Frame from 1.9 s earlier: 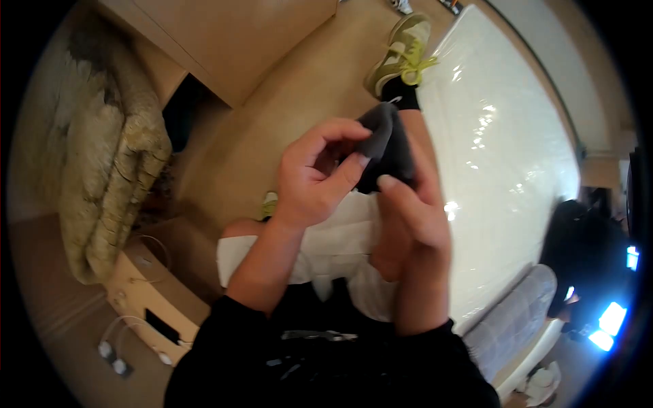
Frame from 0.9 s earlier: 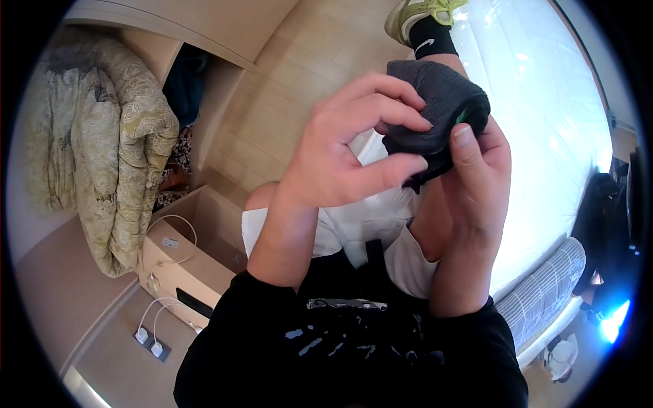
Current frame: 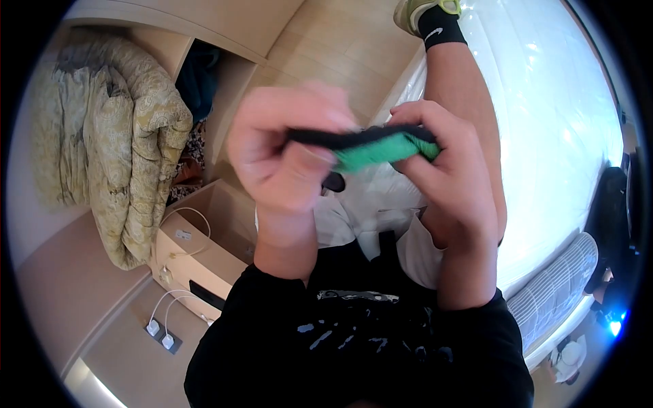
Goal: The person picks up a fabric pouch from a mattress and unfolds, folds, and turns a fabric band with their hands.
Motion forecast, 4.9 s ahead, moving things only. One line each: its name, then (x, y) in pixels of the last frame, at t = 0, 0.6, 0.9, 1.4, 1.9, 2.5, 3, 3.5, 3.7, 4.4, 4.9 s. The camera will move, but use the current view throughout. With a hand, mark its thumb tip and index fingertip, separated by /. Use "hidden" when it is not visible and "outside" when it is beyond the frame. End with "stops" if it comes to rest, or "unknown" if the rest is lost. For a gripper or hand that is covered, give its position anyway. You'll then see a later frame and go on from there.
gray and green cloth with black trim: (372, 146) (408, 85) (422, 77) (421, 60) (409, 109) (391, 116) (294, 142) (287, 130) (295, 103) (386, 94) (375, 84)
left hand: (319, 153)/(324, 106) (365, 69)/(358, 61) (415, 97)/(421, 75) (411, 105)/(427, 69) (373, 108)/(386, 103) (409, 137)/(391, 89) (211, 182)/(213, 102) (134, 124)/(157, 89) (167, 97)/(189, 77) (377, 104)/(382, 76) (372, 74)/(369, 84)
right hand: (399, 149)/(402, 129) (438, 99)/(438, 84) (428, 104)/(424, 76) (435, 133)/(420, 64) (429, 99)/(438, 59) (415, 123)/(420, 95) (359, 155)/(350, 137) (357, 139)/(361, 139) (379, 122)/(378, 121) (457, 97)/(423, 68) (394, 107)/(408, 83)

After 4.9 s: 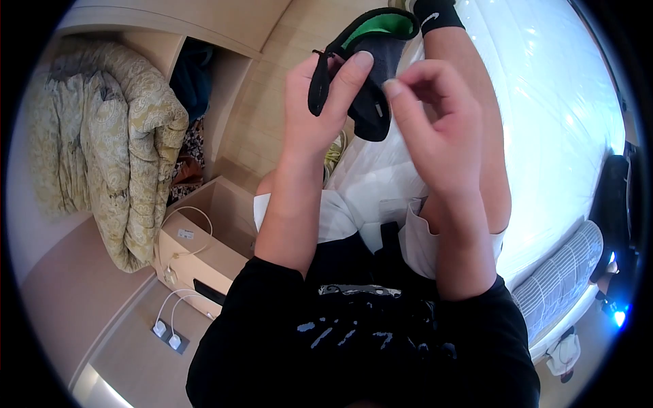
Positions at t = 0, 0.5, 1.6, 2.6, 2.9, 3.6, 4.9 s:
gray and green cloth with black trim: (369, 69) (404, 92) (372, 93) (369, 97) (364, 114) (361, 96) (382, 84)
left hand: (365, 60)/(363, 70) (364, 86)/(397, 65) (367, 81)/(347, 64) (374, 104)/(356, 70) (357, 111)/(342, 70) (368, 103)/(340, 62) (358, 89)/(332, 50)
right hand: (390, 92)/(404, 67) (403, 73)/(422, 57) (372, 111)/(382, 77) (393, 103)/(374, 83) (396, 104)/(376, 85) (395, 121)/(367, 78) (398, 96)/(413, 64)

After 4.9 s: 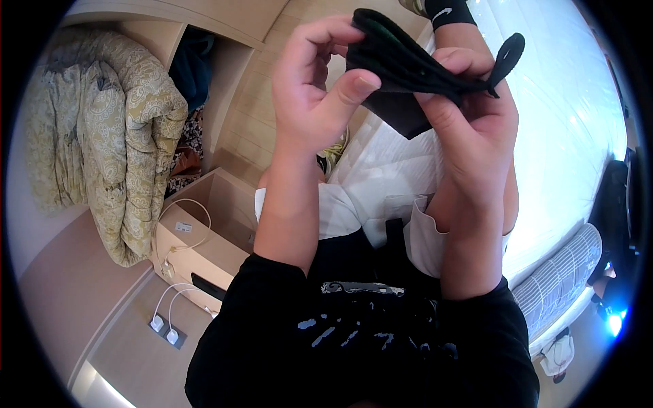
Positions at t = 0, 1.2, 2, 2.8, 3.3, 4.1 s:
gray and green cloth with black trim: (406, 76) (386, 76) (399, 96) (399, 97) (403, 89) (403, 88)
left hand: (382, 80)/(352, 37) (349, 51)/(298, 32) (403, 112)/(377, 54) (392, 128)/(380, 107) (418, 137)/(402, 108) (421, 134)/(416, 106)
right hand: (421, 91)/(438, 59) (401, 92)/(416, 59) (431, 99)/(424, 75) (420, 103)/(415, 82) (423, 99)/(418, 78) (422, 98)/(417, 77)

